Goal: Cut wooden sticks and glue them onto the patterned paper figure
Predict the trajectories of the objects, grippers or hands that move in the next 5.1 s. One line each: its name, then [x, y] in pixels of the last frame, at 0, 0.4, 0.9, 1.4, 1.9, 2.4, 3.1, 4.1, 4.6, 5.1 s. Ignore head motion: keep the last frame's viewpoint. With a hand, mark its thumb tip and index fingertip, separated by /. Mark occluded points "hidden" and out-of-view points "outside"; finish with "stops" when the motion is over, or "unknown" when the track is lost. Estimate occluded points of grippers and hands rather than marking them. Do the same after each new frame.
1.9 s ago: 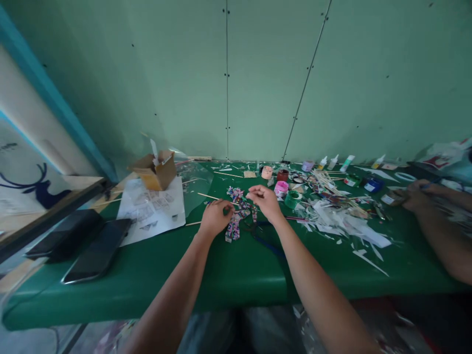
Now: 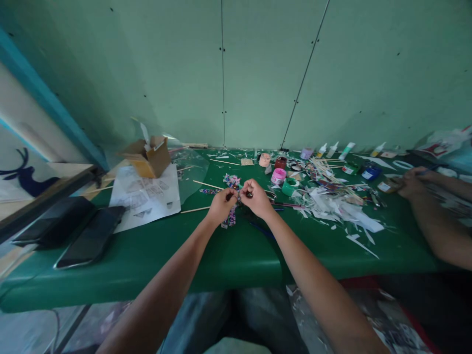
right hand: [241, 194]/[245, 191] [241, 192]/[249, 187] [241, 194]/[248, 188] [241, 194]/[246, 188] [239, 196]/[245, 191] [238, 192]/[236, 196] [241, 196]/[243, 198] [241, 194]/[240, 197] [241, 198]/[243, 200] [244, 203]/[248, 203]

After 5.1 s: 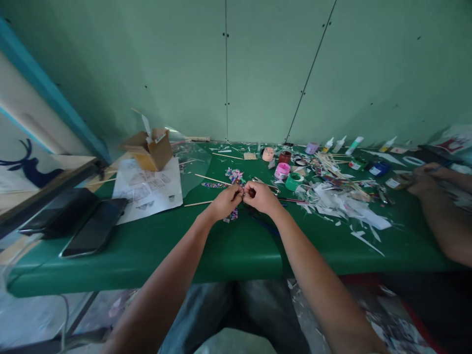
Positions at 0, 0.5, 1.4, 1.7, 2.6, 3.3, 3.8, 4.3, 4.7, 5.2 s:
left hand: [240, 195]/[240, 198] [242, 184]/[244, 190] [242, 188]/[240, 193] [242, 185]/[240, 192] [240, 184]/[239, 187] [241, 186]/[240, 186] [238, 185]/[238, 189] [244, 188]/[240, 192] [242, 187]/[238, 191] [239, 188]/[239, 190]
right hand: [246, 197]/[250, 197] [246, 186]/[248, 190] [245, 192]/[249, 193] [244, 185]/[244, 190] [242, 185]/[242, 188] [243, 187]/[242, 189] [242, 190]/[243, 193] [242, 187]/[245, 193] [242, 185]/[243, 192] [242, 188]/[240, 190]

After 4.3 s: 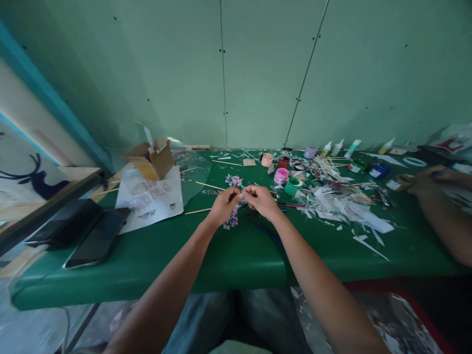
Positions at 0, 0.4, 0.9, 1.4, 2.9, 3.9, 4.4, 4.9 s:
left hand: [243, 194]/[240, 199] [241, 193]/[238, 198] [239, 194]/[239, 197] [239, 189]/[239, 195] [239, 187]/[240, 192] [243, 187]/[244, 193] [246, 188]/[246, 190] [245, 184]/[245, 189]
right hand: [242, 194]/[245, 199] [242, 192]/[243, 198] [242, 194]/[240, 197] [239, 191]/[240, 197] [241, 192]/[240, 195] [244, 189]/[246, 195] [245, 192]/[248, 196] [247, 183]/[245, 189]

